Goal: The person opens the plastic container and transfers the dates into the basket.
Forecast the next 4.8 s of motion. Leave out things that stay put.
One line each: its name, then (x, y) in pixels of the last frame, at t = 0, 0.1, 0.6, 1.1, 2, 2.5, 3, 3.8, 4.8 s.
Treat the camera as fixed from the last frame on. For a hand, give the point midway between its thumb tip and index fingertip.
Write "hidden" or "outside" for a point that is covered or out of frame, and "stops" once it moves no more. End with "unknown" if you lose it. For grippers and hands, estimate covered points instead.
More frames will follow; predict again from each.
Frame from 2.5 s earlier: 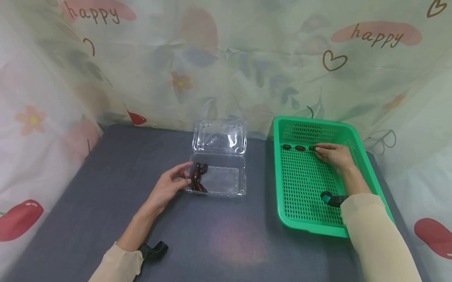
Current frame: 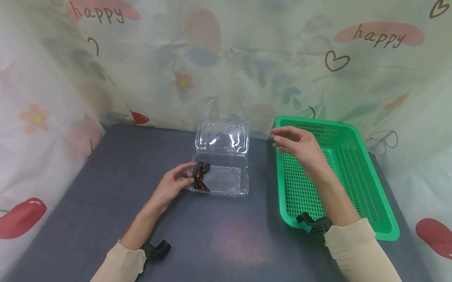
dark brown date: hidden hidden hidden hidden hidden (199, 179) (199, 179) (202, 170) (238, 154)
right hand: (272, 135) (267, 139) (247, 152) (224, 166) (205, 177) (201, 183) (201, 183) (205, 169) (239, 153)

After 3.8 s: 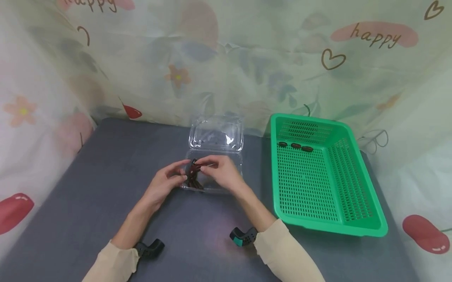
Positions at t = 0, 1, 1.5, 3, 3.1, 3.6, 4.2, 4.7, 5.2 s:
dark brown date: (196, 167) (234, 151) (256, 142) (285, 149) (284, 152) stops
right hand: (200, 165) (235, 150) (257, 141) (287, 150) (287, 150) (285, 154) (287, 142) (280, 132) (268, 130)

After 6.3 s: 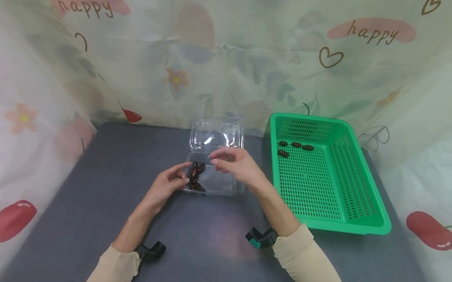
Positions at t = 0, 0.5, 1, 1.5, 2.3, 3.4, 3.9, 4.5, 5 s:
dark brown date: (199, 187) (199, 187) (199, 187) (199, 187) (198, 183) (218, 164) (245, 157) (274, 141) (293, 139)
right hand: (212, 160) (208, 170) (204, 178) (201, 184) (202, 179) (221, 163) (247, 156) (275, 141) (294, 138)

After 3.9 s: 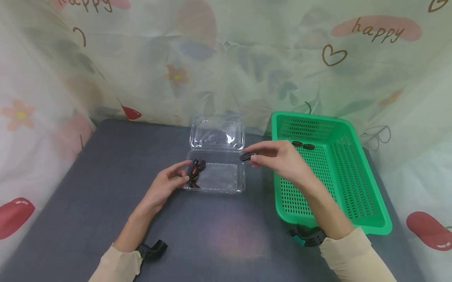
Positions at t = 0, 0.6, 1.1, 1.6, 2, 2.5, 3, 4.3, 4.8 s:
dark brown date: (246, 157) (276, 141) (294, 138) (300, 142) (301, 147) (298, 154) stops
right hand: (248, 155) (277, 140) (295, 137) (302, 141) (303, 147) (300, 152) (302, 150) (285, 130) (263, 137)

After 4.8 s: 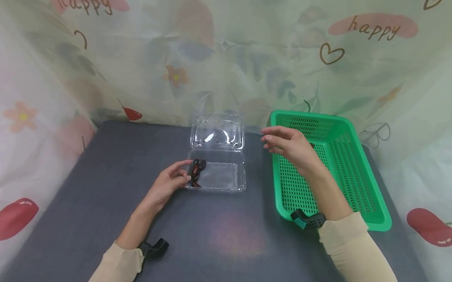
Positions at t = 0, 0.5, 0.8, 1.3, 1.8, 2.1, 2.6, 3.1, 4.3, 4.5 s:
dark brown date: (196, 184) (196, 184) (196, 184) (196, 184) (196, 184) (196, 184) (195, 185) (195, 185) (199, 166) (204, 161)
right hand: (262, 136) (239, 150) (225, 157) (209, 168) (202, 175) (201, 178) (199, 185) (197, 185) (200, 166) (205, 159)

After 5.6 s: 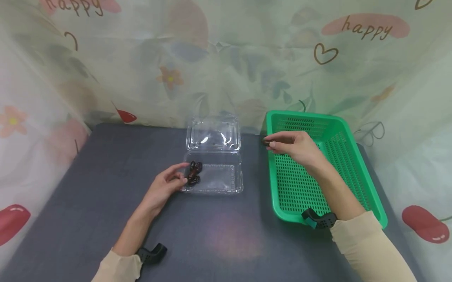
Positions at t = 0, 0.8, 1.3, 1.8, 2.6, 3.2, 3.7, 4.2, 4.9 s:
dark brown date: (267, 142) (300, 138) (308, 141) (307, 149) stops
right hand: (266, 143) (299, 137) (307, 139) (307, 146) (306, 148) (304, 136) (295, 128) (268, 135) (237, 148)

